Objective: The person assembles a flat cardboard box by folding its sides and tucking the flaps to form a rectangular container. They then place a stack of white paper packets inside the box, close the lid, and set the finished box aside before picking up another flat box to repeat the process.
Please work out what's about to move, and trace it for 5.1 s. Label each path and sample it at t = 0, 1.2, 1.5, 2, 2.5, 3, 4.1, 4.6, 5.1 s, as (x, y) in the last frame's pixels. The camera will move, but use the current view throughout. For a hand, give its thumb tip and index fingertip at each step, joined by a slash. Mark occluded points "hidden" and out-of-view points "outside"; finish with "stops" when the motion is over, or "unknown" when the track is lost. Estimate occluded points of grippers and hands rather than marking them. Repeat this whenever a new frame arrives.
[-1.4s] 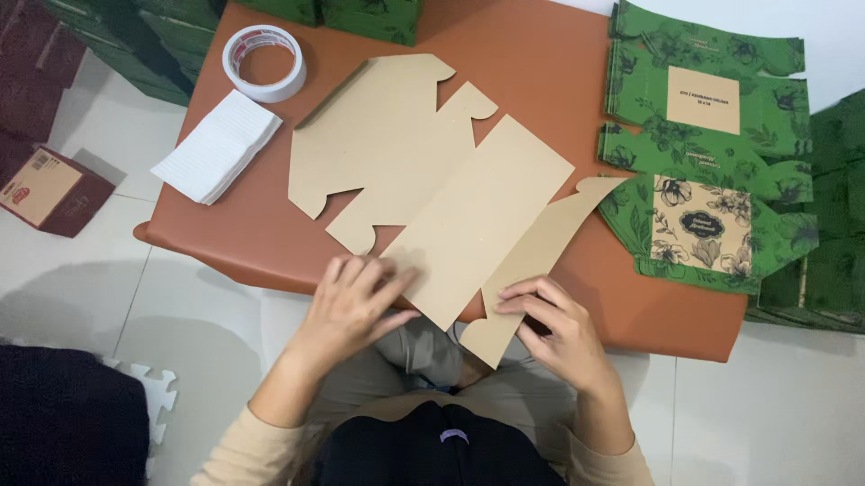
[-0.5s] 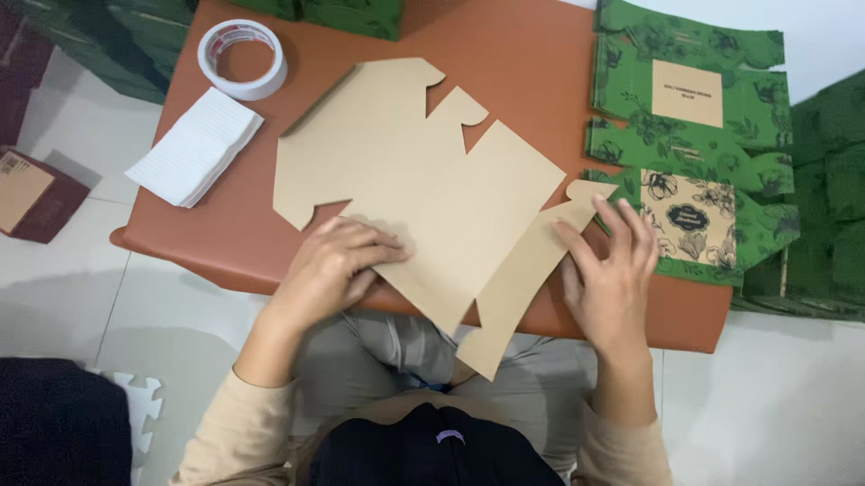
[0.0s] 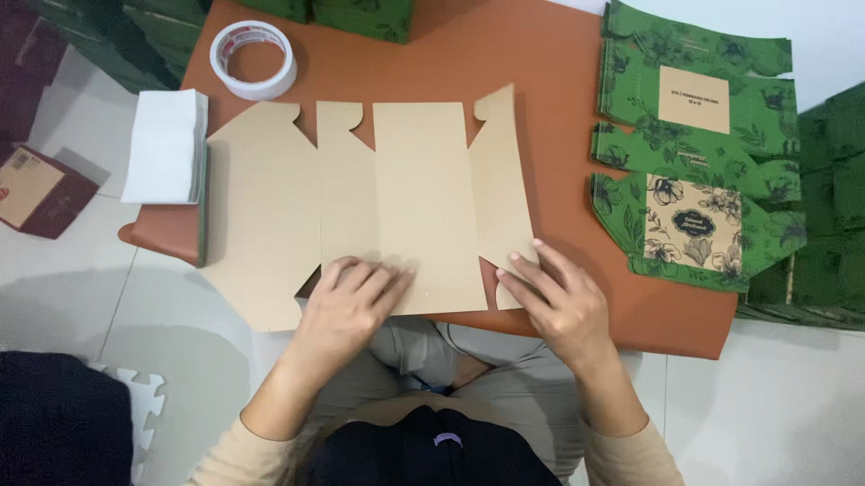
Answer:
green and brown cardboard box blank: (372, 209) (413, 195) (409, 188) (408, 190) (406, 203) (412, 220) (414, 207) stops
left hand: (389, 288)/(407, 282) (514, 248)/(497, 237) (512, 248)/(496, 238) (519, 254)/(498, 233) (401, 347)/(429, 261) (410, 339)/(425, 275) (414, 251)/(438, 237) (376, 364)/(395, 270) (376, 264)/(370, 259)
right hand: (523, 284)/(502, 278) (539, 289)/(533, 268) (508, 295)/(505, 261) (546, 300)/(537, 272) (531, 304)/(561, 271) (482, 331)/(476, 294) (435, 306)/(439, 262) (417, 313)/(421, 263) (411, 279)/(416, 272)

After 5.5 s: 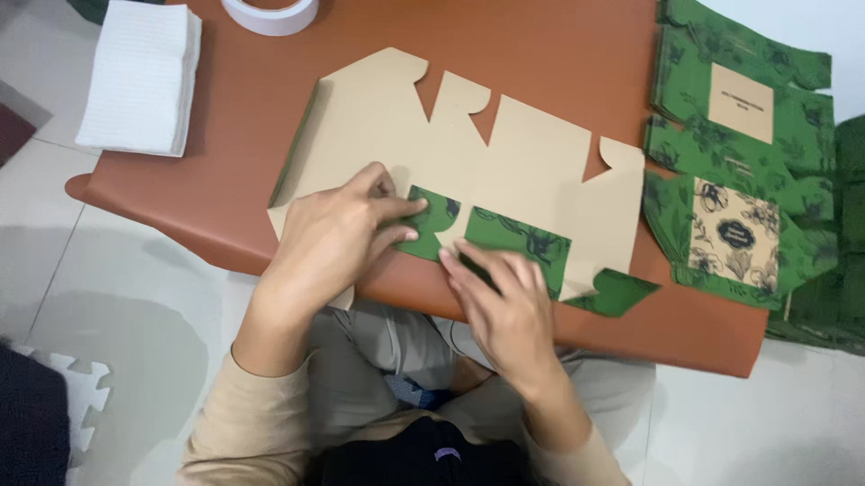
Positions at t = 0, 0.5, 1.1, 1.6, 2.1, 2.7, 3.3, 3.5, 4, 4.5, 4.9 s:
green and brown cardboard box blank: (457, 182) (448, 168) (486, 192) (499, 189) (481, 184) (469, 157) (506, 155) (499, 201) (546, 203) (565, 169) (574, 216)
left hand: (406, 233)/(409, 216) (389, 218)/(411, 204) (327, 304)/(380, 247) (376, 251)/(360, 222) (351, 229)/(357, 207) (310, 202)/(360, 210) (387, 297)/(418, 268) (368, 399)/(399, 372) (412, 354)/(440, 282) (402, 142)/(374, 66) (410, 289)/(415, 259)
right hand: (454, 281)/(440, 257) (395, 283)/(383, 235) (447, 290)/(421, 256) (466, 284)/(519, 238) (417, 302)/(398, 258) (336, 287)/(311, 243) (414, 311)/(400, 281) (476, 363)/(471, 339) (729, 248)/(757, 207) (574, 315)/(592, 269) (503, 315)/(502, 273)

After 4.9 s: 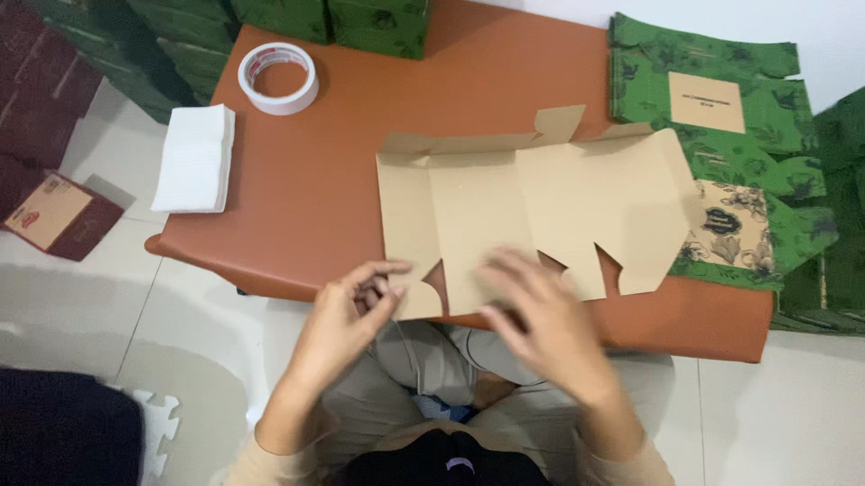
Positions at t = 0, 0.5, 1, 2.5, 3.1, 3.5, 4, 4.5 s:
green and brown cardboard box blank: (530, 216) (512, 219) (507, 211) (520, 216) (512, 204) (508, 192) (508, 194) (507, 203)
left hand: (399, 294)/(404, 270) (373, 302)/(389, 272) (383, 259)/(368, 244) (441, 342)/(448, 250) (437, 259)/(431, 258) (439, 243)/(429, 192) (404, 257)/(442, 224) (446, 239)/(434, 194)
right hand: (481, 308)/(475, 272) (423, 283)/(415, 269) (415, 255)/(422, 247) (487, 328)/(484, 262) (528, 271)/(500, 252) (497, 245)/(537, 206) (490, 282)/(484, 244) (442, 307)/(442, 259)

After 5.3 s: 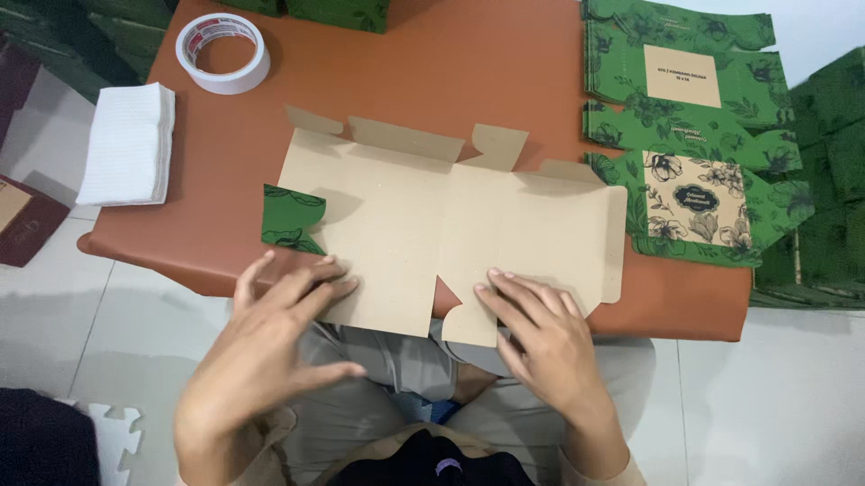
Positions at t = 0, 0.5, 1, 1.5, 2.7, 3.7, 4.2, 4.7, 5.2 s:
green and brown cardboard box blank: (450, 232) (442, 220) (439, 216) (441, 218) (423, 218) (481, 187) (452, 185) (487, 207) (483, 216)
left hand: (362, 377)/(356, 286) (435, 301)/(439, 275) (438, 291)/(436, 267) (463, 294)/(454, 246) (439, 289)/(460, 267) (367, 395)/(387, 374) (306, 252)/(322, 233) (450, 337)/(452, 329) (428, 361)/(434, 352)
right hand: (502, 323)/(480, 290) (477, 272)/(516, 232) (465, 312)/(464, 269) (489, 360)/(510, 275) (507, 312)/(512, 267) (688, 175)/(682, 117) (465, 355)/(459, 322) (486, 355)/(459, 334) (546, 350)/(576, 298)

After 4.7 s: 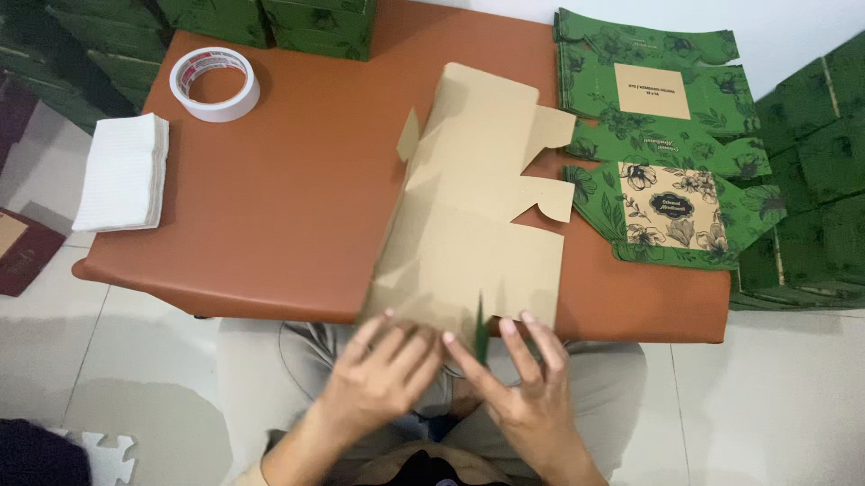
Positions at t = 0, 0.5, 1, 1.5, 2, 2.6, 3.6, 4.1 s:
green and brown cardboard box blank: (470, 216) (467, 225) (475, 222) (412, 149) (434, 153) (438, 153) stops
left hand: (440, 344)/(441, 335) (418, 367)/(424, 358) (406, 330)/(442, 271) (469, 202)/(471, 196) (480, 217)/(484, 238) (477, 220)/(487, 240) (483, 219)/(466, 247) (481, 223)/(464, 248)
right hand: (476, 359)/(448, 340) (535, 354)/(560, 300) (533, 346)/(511, 348) (540, 244)/(550, 234) (515, 234)/(529, 233) (502, 238)/(513, 236) stops

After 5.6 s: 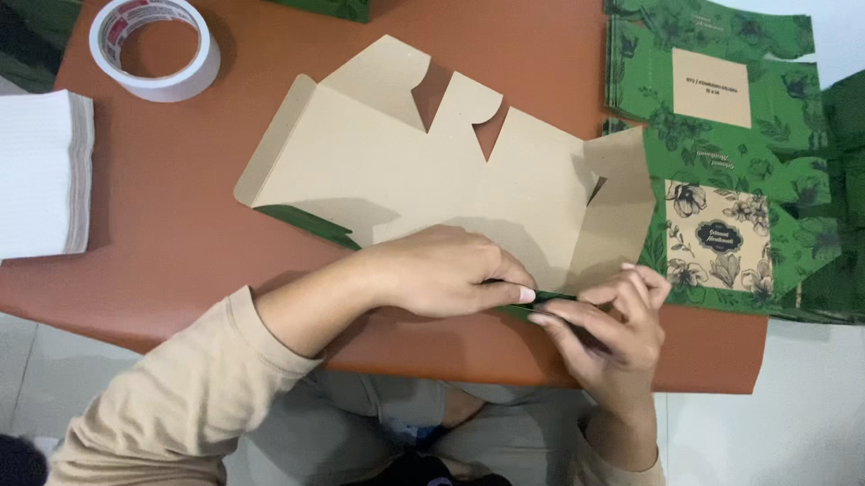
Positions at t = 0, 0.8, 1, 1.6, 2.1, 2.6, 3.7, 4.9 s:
green and brown cardboard box blank: (453, 186) (485, 236) (475, 230) (460, 286) (438, 275) (438, 267) (426, 272) (433, 265)
left hand: (529, 296)/(496, 309) (409, 343)/(424, 359) (336, 286)/(368, 250) (409, 452)/(430, 458) (398, 449)/(383, 439) (380, 399)/(379, 406) (359, 380)/(349, 390) (384, 361)/(374, 356)
right hand: (532, 313)/(544, 306) (641, 321)/(615, 294) (572, 399)/(581, 387) (490, 378)/(472, 365) (440, 360)/(467, 358) (438, 367)/(446, 363) (431, 370)/(421, 366) (428, 354)/(416, 366)

